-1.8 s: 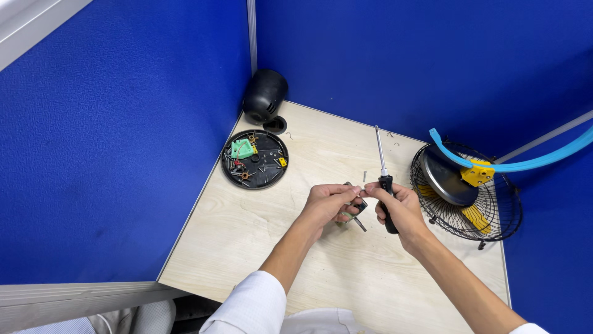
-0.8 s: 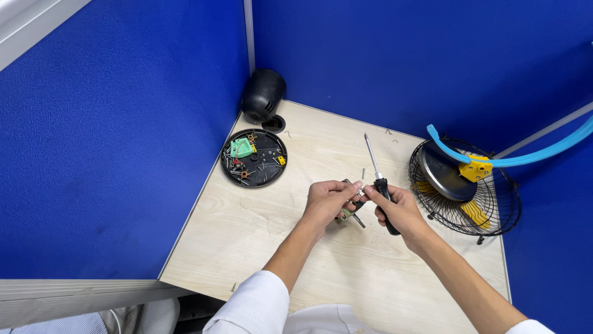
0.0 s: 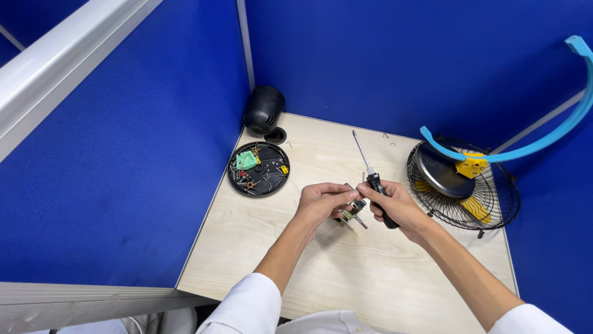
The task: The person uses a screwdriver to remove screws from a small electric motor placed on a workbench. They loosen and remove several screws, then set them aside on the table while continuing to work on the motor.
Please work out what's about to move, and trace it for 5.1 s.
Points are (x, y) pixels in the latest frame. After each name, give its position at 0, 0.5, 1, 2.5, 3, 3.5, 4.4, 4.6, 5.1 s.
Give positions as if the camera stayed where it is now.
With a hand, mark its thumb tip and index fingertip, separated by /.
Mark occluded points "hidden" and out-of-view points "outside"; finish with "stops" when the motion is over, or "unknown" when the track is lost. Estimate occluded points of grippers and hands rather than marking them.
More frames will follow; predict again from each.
black-handled screwdriver: (373, 180) (374, 181) (385, 196) (379, 183) (403, 195) (402, 204) (373, 212) (372, 206) (368, 208)
long silver screw: (357, 192) (353, 193) hidden hidden (324, 189) (268, 187) hidden hidden hidden
left hand: (354, 195)/(352, 195) (351, 191)/(346, 192) (350, 212)/(322, 194) (367, 183)/(364, 201) (320, 190)/(326, 198) (275, 191)/(262, 189) (329, 189)/(323, 192) (326, 188)/(326, 196) (321, 206)/(323, 204)
right hand: (359, 186)/(362, 200) (358, 190)/(356, 195) (371, 201)/(369, 208) (368, 184)/(364, 198) (385, 195)/(389, 206) (385, 206)/(386, 215) (361, 212)/(359, 222) (359, 209)/(357, 220) (358, 219)/(357, 223)

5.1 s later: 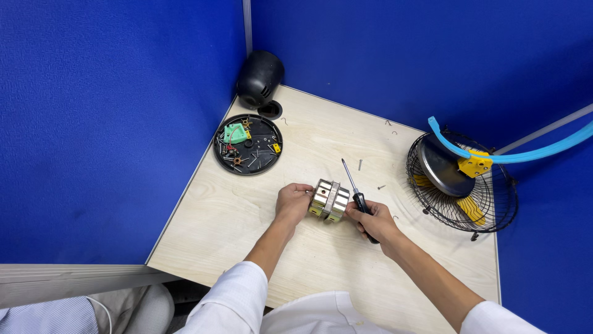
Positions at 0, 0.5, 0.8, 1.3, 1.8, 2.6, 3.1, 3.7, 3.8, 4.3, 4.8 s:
black-handled screwdriver: (359, 200) (360, 202) (358, 204) (371, 208) (370, 208) (364, 211) (366, 212) (370, 210) (368, 210) stops
left hand: (310, 193)/(312, 191) (310, 198)/(309, 200) (310, 193)/(310, 199) (313, 192)/(312, 201) (317, 194)/(313, 205) (351, 206)/(316, 184) (345, 210)/(318, 183) stops
right hand: (348, 210)/(346, 215) (348, 209)/(347, 216) (347, 208)/(344, 215) (358, 210)/(357, 223) (356, 212)/(356, 221) (352, 210)/(352, 225) (356, 210)/(351, 223) (359, 212)/(356, 222) (357, 213)/(358, 225) stops

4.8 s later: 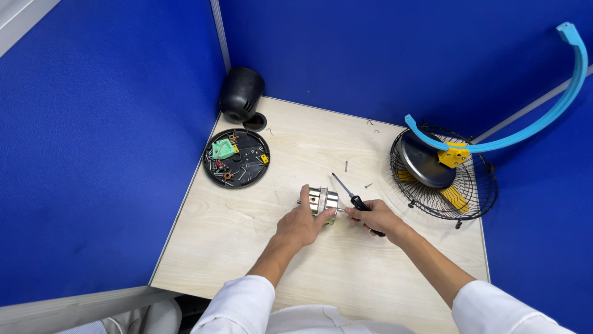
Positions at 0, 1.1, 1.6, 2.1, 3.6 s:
black-handled screwdriver: (357, 202) (357, 199) (375, 191) (380, 189) (360, 184)
long silver screw: hidden hidden hidden (246, 173) (337, 194)
left hand: (334, 210)/(304, 185) (334, 206)/(302, 187) (253, 178)/(246, 174) (248, 178)/(242, 176) (338, 194)/(322, 191)
right hand: (345, 210)/(353, 220) (347, 208)/(357, 220) (362, 199)/(366, 207) (364, 197)/(367, 203) (347, 192)/(346, 198)

